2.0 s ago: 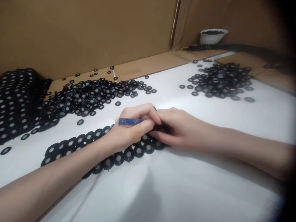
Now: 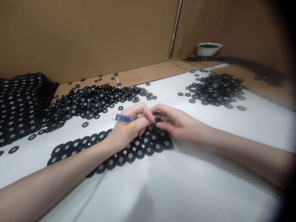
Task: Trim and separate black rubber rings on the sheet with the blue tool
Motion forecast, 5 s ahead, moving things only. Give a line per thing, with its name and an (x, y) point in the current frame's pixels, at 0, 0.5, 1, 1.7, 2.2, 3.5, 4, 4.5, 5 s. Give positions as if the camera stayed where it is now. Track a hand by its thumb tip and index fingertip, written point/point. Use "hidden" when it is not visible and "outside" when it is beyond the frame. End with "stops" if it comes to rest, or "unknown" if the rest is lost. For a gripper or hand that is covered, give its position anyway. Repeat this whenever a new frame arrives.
blue trimming tool: (129, 120) (131, 122) (129, 123) (134, 131) (131, 127) (142, 149) (145, 147) (134, 130) (124, 118)
left hand: (150, 118)/(151, 122) (153, 121)/(153, 125) (153, 125)/(151, 129) (157, 133)/(155, 138) (154, 133)/(154, 136) (159, 147)/(161, 157) (162, 148)/(163, 157) (160, 138)/(157, 140) (146, 124)/(144, 125)
right hand: (156, 124)/(149, 117) (158, 125)/(151, 118) (159, 133)/(150, 118) (163, 133)/(148, 122) (167, 143)/(154, 132) (167, 147)/(143, 125) (165, 147)/(143, 124) (169, 149)/(155, 134) (163, 145)/(143, 115)

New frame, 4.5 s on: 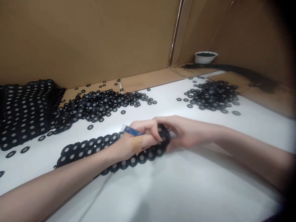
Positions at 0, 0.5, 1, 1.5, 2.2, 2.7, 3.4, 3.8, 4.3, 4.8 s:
blue trimming tool: (136, 133) (127, 121) (129, 121) (131, 123) stops
left hand: (159, 139)/(157, 142) (147, 127)/(145, 127) (145, 123)/(144, 126) (145, 123)/(145, 127) (145, 124)/(145, 127) (145, 125)/(145, 130) (145, 124)/(146, 128) (146, 125)/(145, 129) (148, 122)/(147, 121) (146, 125)/(145, 127)
right hand: (168, 151)/(156, 137) (162, 146)/(144, 119) (152, 129)/(147, 124) (153, 129)/(153, 128) stops

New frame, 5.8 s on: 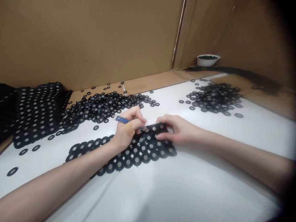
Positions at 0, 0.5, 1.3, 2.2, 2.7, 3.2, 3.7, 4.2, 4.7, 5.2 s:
blue trimming tool: (127, 122) (137, 128) (139, 128) (133, 133) (140, 134) (141, 136) (135, 131) (139, 139) (142, 138) (144, 140)
left hand: (145, 122)/(142, 125) (150, 128)/(150, 132) (152, 131)/(151, 135) (152, 134)/(150, 138) (154, 138)/(151, 141) (157, 141)/(155, 146) (155, 138)/(151, 139) (159, 144)/(156, 148) (157, 144)/(155, 148) (160, 150)/(158, 155)
right hand: (156, 137)/(160, 133) (155, 136)/(157, 131) (156, 137)/(157, 132) (158, 148)/(157, 130) (159, 147)/(157, 130) (159, 148)/(158, 131) (164, 157)/(155, 132) (164, 156)/(153, 129) (164, 156)/(155, 131) (164, 157)/(157, 132)

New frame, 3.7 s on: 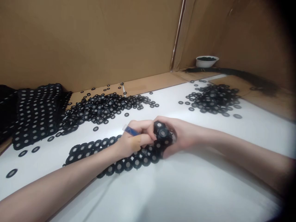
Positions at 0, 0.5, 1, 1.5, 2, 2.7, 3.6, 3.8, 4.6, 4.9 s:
blue trimming tool: (135, 133) (139, 140) (142, 140) (144, 141) (123, 120) (125, 121) (129, 124) (130, 124) (128, 131) (130, 132)
left hand: (155, 139)/(151, 141) (158, 145)/(155, 149) (157, 145)/(154, 149) (159, 151)/(158, 156) (141, 124)/(136, 124) (141, 124)/(139, 125) (143, 127)/(142, 129) (144, 128)/(143, 130) (143, 131)/(143, 134) (144, 131)/(143, 135)
right hand: (164, 158)/(155, 133) (164, 157)/(153, 130) (163, 157)/(155, 132) (164, 159)/(157, 133) (164, 153)/(157, 132) (148, 130)/(149, 128) (150, 130)/(148, 129) (150, 129)/(149, 128) (150, 137)/(151, 127) (149, 138)/(150, 127)

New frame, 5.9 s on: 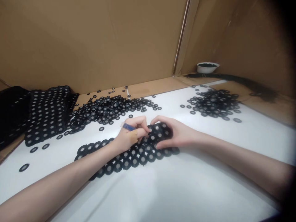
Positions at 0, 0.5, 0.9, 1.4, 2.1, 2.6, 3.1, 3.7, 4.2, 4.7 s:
blue trimming tool: (131, 129) (135, 132) (135, 134) (136, 133) (138, 134) (129, 128) (139, 136) stops
left hand: (148, 131)/(146, 133) (150, 139)/(150, 140) (151, 139)/(150, 141) (153, 140)/(150, 143) (154, 142)/(152, 144) (148, 135)/(144, 135) (156, 146)/(153, 147) (156, 147)/(154, 148) (156, 145)/(154, 146) (156, 148)/(154, 148)
right hand: (156, 149)/(152, 127) (158, 149)/(152, 129) (158, 148)/(153, 129) (157, 148)/(151, 129) (158, 148)/(151, 130) (162, 159)/(148, 127) stops

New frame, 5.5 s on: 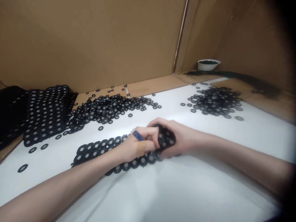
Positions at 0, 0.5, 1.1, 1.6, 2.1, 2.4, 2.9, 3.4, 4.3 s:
right hand: (162, 158)/(148, 128) (162, 158)/(148, 129) (162, 158)/(148, 130) (163, 158)/(149, 132) (162, 159)/(152, 137) (162, 159)/(155, 141) (162, 159)/(155, 140) (162, 159)/(151, 137) (162, 160)/(150, 135)

